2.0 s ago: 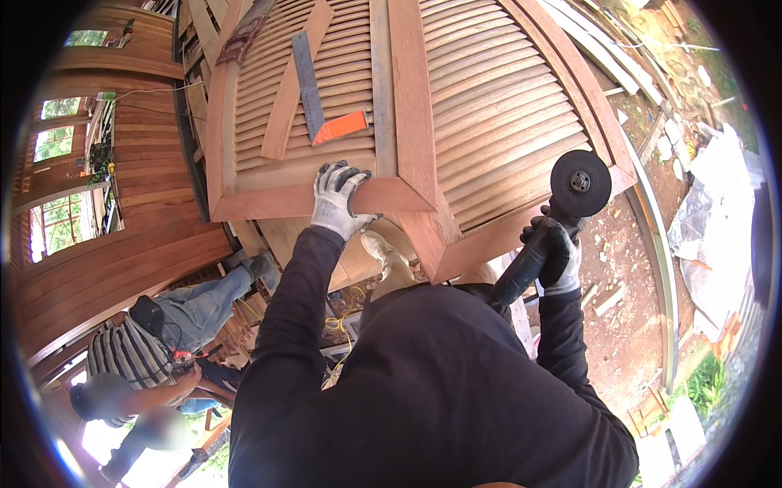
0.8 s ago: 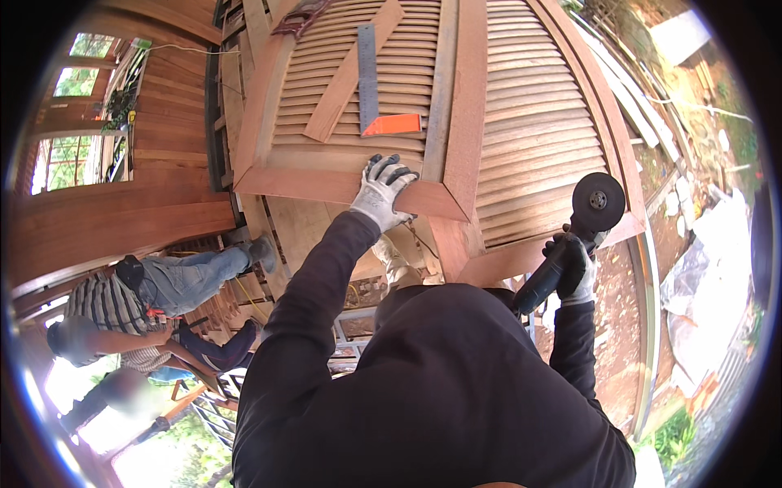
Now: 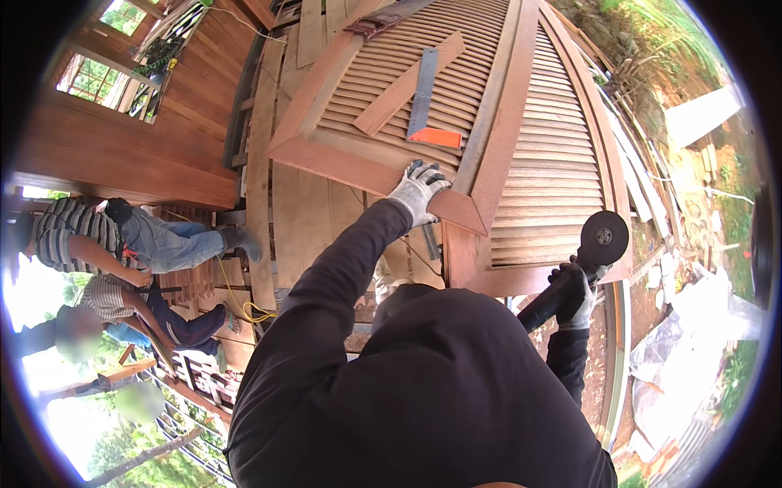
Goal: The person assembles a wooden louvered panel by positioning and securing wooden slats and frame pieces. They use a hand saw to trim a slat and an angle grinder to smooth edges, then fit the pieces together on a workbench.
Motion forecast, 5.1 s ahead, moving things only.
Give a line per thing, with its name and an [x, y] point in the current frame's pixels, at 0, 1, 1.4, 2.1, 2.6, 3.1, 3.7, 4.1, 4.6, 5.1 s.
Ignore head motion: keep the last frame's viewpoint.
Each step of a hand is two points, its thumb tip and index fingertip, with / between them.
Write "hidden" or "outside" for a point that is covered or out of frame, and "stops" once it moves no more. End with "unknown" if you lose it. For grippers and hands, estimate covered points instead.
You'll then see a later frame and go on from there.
black angle grinder: [580, 271] [559, 222] [570, 245] [554, 255] [541, 257] [552, 229] [608, 200] [558, 254] [542, 263] [543, 263]
left hand: [435, 219]/[446, 185] [541, 286]/[533, 263] [547, 300]/[538, 271] [433, 187]/[423, 169] [438, 220]/[427, 173] [435, 217]/[430, 172] [428, 211]/[430, 173] stops
right hand: [575, 268]/[570, 262] [577, 227]/[555, 211] [591, 244]/[562, 234] [547, 258]/[548, 248] [528, 268]/[538, 254] [550, 226]/[543, 217] [604, 193]/[594, 180] [547, 263]/[554, 248] [533, 273]/[538, 259] [534, 273]/[538, 259]

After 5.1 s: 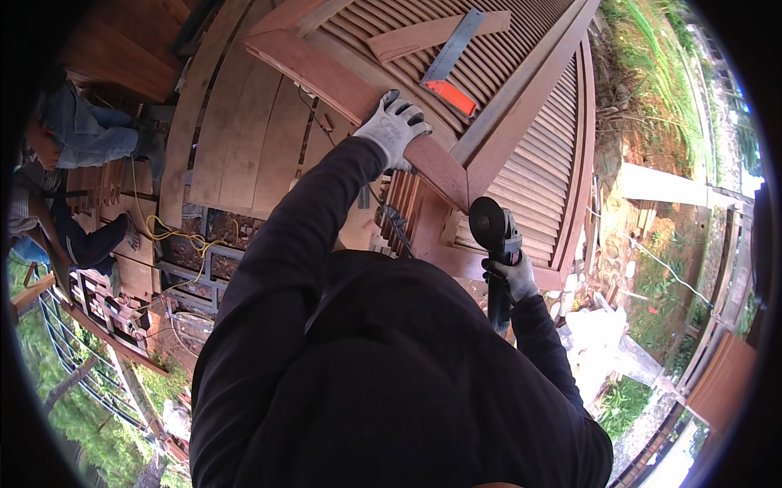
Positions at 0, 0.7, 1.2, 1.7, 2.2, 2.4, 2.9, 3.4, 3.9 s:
black angle grinder: [500, 256] [499, 253] [501, 249] [500, 243] [501, 237] [500, 234] [502, 222] stops
right hand: [489, 262]/[495, 251] [484, 259]/[495, 248] [486, 256]/[496, 245] [485, 251]/[495, 239] [485, 245]/[495, 234] [486, 242]/[496, 231] [487, 232]/[496, 220] [486, 225]/[496, 214] [488, 224]/[497, 213]

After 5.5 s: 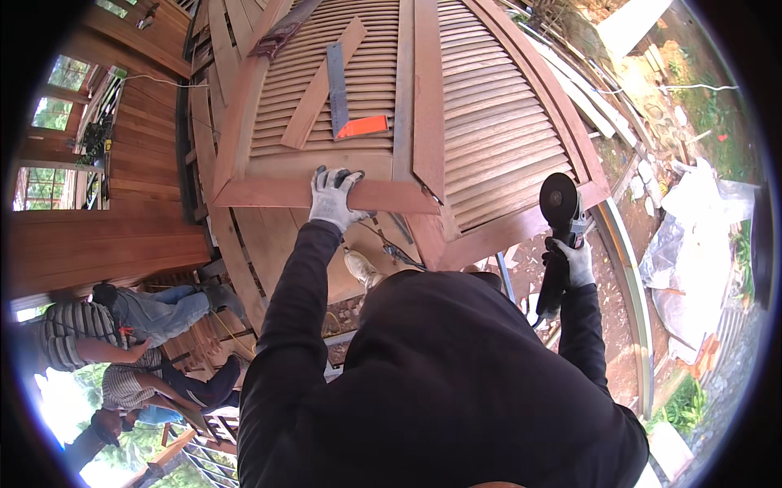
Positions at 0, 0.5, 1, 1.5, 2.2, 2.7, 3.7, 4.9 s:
black angle grinder: [562, 242] [569, 247] [560, 233] [558, 228] [554, 224] [558, 217] [560, 213] [556, 228]
short mitered wooden frame piece: [325, 194] [326, 189] [325, 196] [328, 186] [326, 182] [314, 184] [323, 178] [325, 184]
left hand: [367, 215]/[360, 175] [366, 211]/[363, 171] [385, 217]/[391, 181] [395, 205]/[408, 169] [393, 202]/[407, 166] [298, 174]/[254, 201] [302, 157]/[261, 188] [399, 203]/[385, 162]
right hand: [551, 241]/[554, 234] [560, 246]/[563, 239] [551, 235]/[555, 227] [549, 232]/[553, 225] [544, 229]/[549, 220] [550, 222]/[554, 216] [550, 219]/[556, 214] [545, 231]/[551, 225]

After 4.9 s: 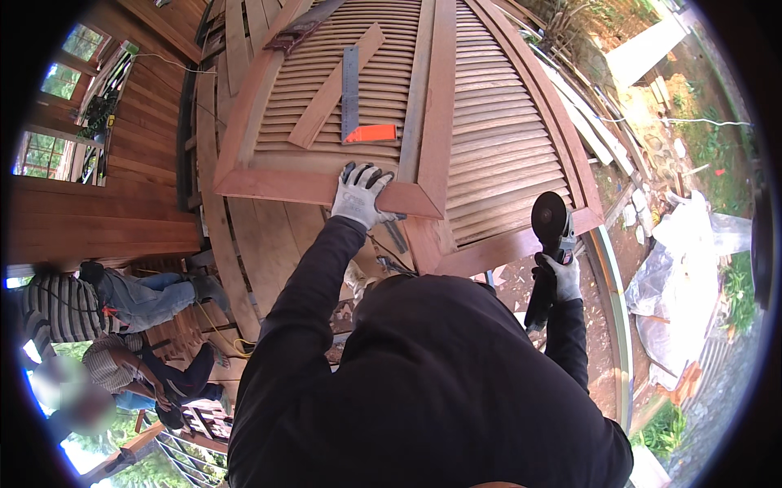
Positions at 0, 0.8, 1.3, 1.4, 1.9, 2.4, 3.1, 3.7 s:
black angle grinder: [550, 254] [555, 242] [554, 226] [554, 226] [546, 238] [542, 236] [543, 227] [537, 230]
left hand: [398, 217]/[389, 175] [401, 214]/[393, 172] [363, 208]/[349, 166] [363, 206]/[351, 165] [372, 210]/[371, 171] stops
right hand: [540, 256]/[545, 250] [544, 244]/[548, 240] [545, 230]/[547, 229] [544, 231]/[546, 229] [537, 243]/[542, 236] [532, 242]/[539, 235] [532, 233]/[537, 226] [528, 238]/[533, 230]

